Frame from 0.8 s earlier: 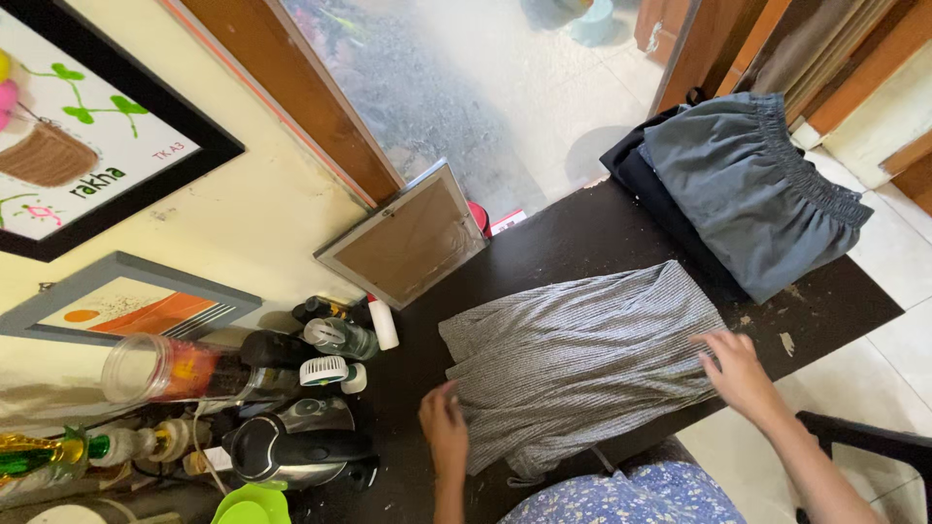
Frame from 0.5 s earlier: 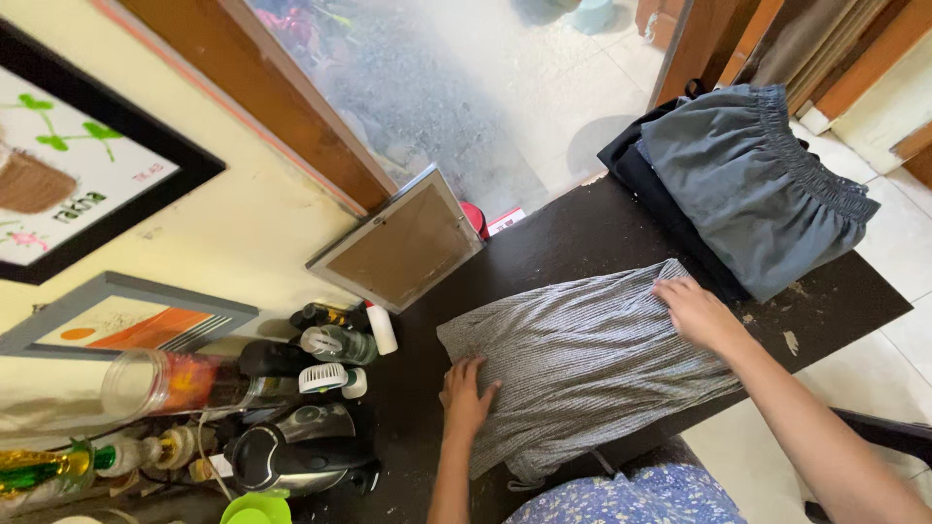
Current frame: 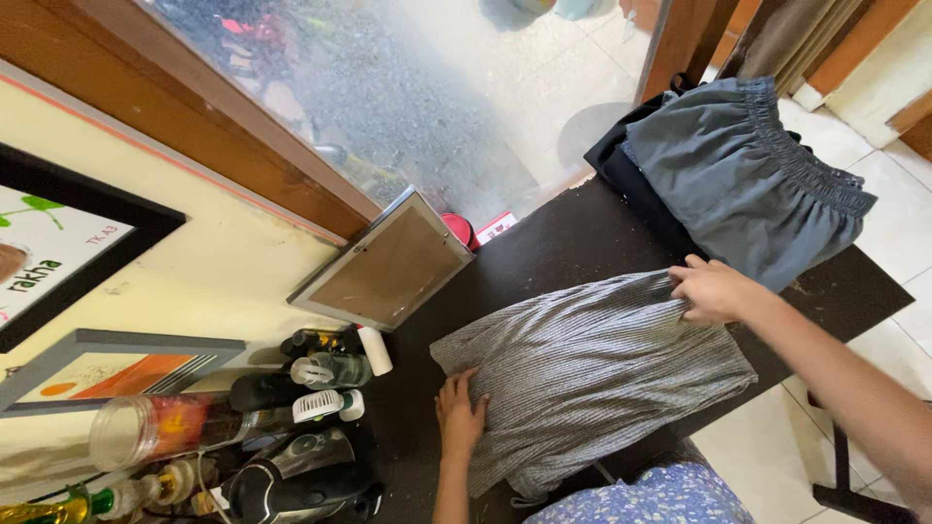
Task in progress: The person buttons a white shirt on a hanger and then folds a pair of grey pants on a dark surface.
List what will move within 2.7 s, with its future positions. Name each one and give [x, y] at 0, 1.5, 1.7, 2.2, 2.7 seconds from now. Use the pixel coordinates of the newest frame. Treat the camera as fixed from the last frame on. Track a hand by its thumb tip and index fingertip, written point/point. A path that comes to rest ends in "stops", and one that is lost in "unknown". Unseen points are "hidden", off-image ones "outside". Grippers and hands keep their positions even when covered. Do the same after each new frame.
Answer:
grey ribbed pants: [585, 378] [618, 315] [663, 300] [695, 199] [691, 191]
left hand: [487, 396]/[473, 371] [567, 258]/[560, 209] [551, 200]/[551, 199] [572, 81]/outside [515, 26]/outside
right hand: [694, 317]/[681, 299] [759, 235]/[690, 219] [844, 140]/[779, 138] outside outside

